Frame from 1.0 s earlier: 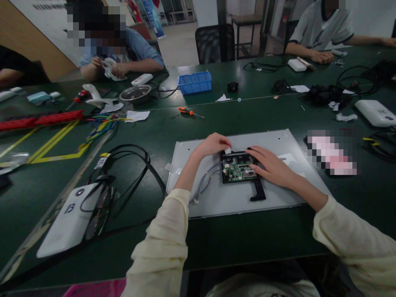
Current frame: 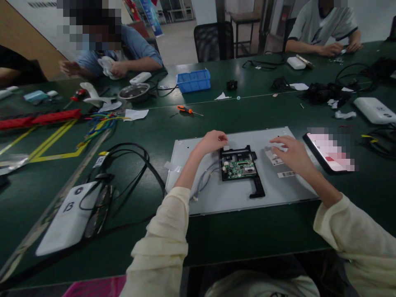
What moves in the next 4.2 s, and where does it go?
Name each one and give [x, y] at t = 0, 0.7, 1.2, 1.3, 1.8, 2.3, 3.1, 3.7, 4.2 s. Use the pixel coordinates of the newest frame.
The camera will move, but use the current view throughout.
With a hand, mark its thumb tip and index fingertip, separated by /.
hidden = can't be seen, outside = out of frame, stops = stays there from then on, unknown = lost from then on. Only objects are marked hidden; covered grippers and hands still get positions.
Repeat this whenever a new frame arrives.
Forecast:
short white tape piece: [274, 151] [270, 154] [269, 156] [269, 156] [271, 158] [262, 157] [262, 158] [258, 166] [258, 166]
left hand: [227, 143]/[228, 144] [228, 149]/[232, 147] [199, 149]/[205, 147] [198, 152]/[204, 151] [253, 165]/[255, 160] [256, 176]/[254, 167] [256, 177]/[253, 169] [256, 177]/[253, 166] [257, 178]/[259, 168]
right hand: [272, 148]/[268, 143] [271, 154]/[267, 151] [270, 156]/[263, 151] [270, 157]/[264, 152] [271, 154]/[266, 153] [266, 153]/[263, 153] [266, 156]/[264, 156] [260, 166]/[260, 164] [259, 167]/[259, 165]

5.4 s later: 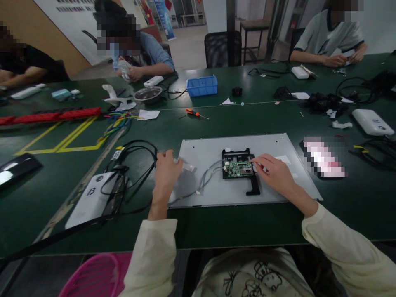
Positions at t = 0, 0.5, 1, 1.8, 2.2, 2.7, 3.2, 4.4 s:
long white tape strip: [186, 166] [188, 164] [209, 177] [209, 178] [210, 179] [211, 179] [210, 178] [202, 163]
left hand: [180, 159]/[175, 152] [177, 157]/[179, 155] [201, 166]/[203, 165] [207, 178]/[207, 177] [209, 180]/[207, 176] [210, 182]/[208, 175] [202, 165]/[201, 163] [200, 163]/[202, 157]
right hand: [257, 166]/[250, 164] [256, 167]/[249, 164] [246, 176]/[237, 170] [215, 215]/[210, 190] [218, 220]/[214, 194] [235, 195]/[228, 180] [263, 159]/[257, 159] [260, 170]/[256, 164]

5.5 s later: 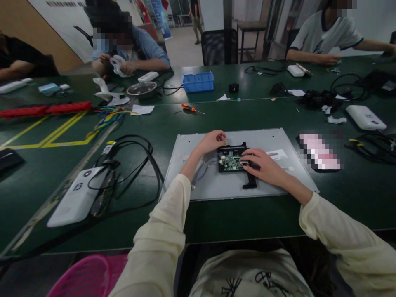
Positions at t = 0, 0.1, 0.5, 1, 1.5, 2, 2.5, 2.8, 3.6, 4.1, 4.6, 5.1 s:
short white tape piece: [225, 140] [226, 140] [224, 141] [221, 135] [218, 134] [220, 136] [219, 137] [218, 137] [219, 136] [219, 136] [223, 140] [227, 144]
left hand: [227, 143]/[227, 140] [227, 143]/[227, 139] [229, 144]/[225, 142] [223, 135]/[222, 138] [220, 137]/[220, 135] [219, 133]/[221, 132] [216, 136]/[217, 136] [221, 136]/[224, 130] [221, 140]/[223, 133] [218, 137]/[219, 137] [225, 139]/[225, 140] [227, 144]/[228, 145]

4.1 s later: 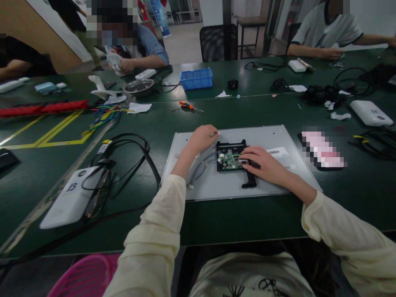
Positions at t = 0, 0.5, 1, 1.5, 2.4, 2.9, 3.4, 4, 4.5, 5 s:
short white tape piece: [218, 134] [222, 138] [226, 142] hidden hidden hidden hidden hidden hidden hidden
short white tape piece: [273, 150] [273, 150] [273, 150] [273, 150] [265, 153] [262, 154] [259, 155] [253, 156] [251, 160] [252, 161]
left hand: [216, 135]/[218, 135] [223, 137]/[224, 138] [225, 142]/[227, 143] [226, 138]/[224, 141] [224, 136]/[222, 139] [225, 137]/[224, 140] [233, 143]/[230, 148] [250, 154]/[248, 159] [245, 154]/[251, 160] [244, 156]/[254, 164]
right hand: [245, 167]/[239, 159] [245, 167]/[238, 159] [245, 167]/[238, 160] [245, 167]/[238, 160] [256, 154]/[250, 146] [264, 157]/[261, 152] [260, 155]/[258, 153] [254, 158]/[251, 142] [255, 161]/[252, 159] [253, 163]/[252, 162]

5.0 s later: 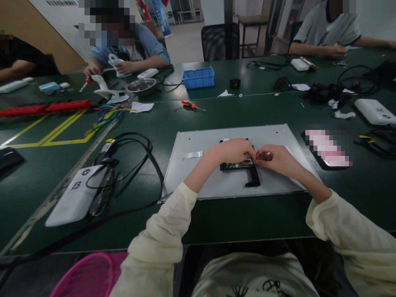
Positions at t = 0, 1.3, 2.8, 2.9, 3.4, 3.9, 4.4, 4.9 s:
long white tape strip: [193, 154] [195, 155] [206, 174] [207, 173] [206, 173] [206, 173] [205, 172] [200, 158]
left hand: [248, 155]/[258, 163] [183, 155]/[186, 153] [204, 171]/[203, 170] [204, 171]/[203, 171] [202, 170]/[202, 169] [197, 167]/[199, 168] [194, 165]/[195, 166] [200, 160]/[201, 153]
right hand: [257, 161]/[255, 161] [254, 158]/[250, 159] [212, 203]/[208, 183] [212, 203]/[207, 183] [212, 203]/[208, 186] [214, 204]/[210, 190] [215, 202]/[212, 192] [222, 192]/[215, 182]

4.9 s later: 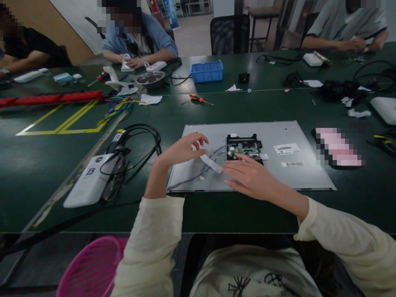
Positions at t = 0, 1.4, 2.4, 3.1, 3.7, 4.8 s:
short white tape piece: [233, 135] [233, 135] [232, 131] [227, 130] stops
short white tape piece: [264, 156] [273, 150] [284, 145] [277, 146] [276, 143] [284, 144]
left hand: [207, 152]/[208, 145] [229, 129]/[232, 127] [229, 129]/[234, 130] [224, 130]/[228, 129] [220, 130]/[226, 127] [223, 127]/[226, 126]
right hand: [229, 183]/[222, 173] [275, 148]/[275, 149] [255, 159]/[248, 154] [270, 148]/[267, 143] [270, 145]/[265, 142] [255, 165]/[245, 154]

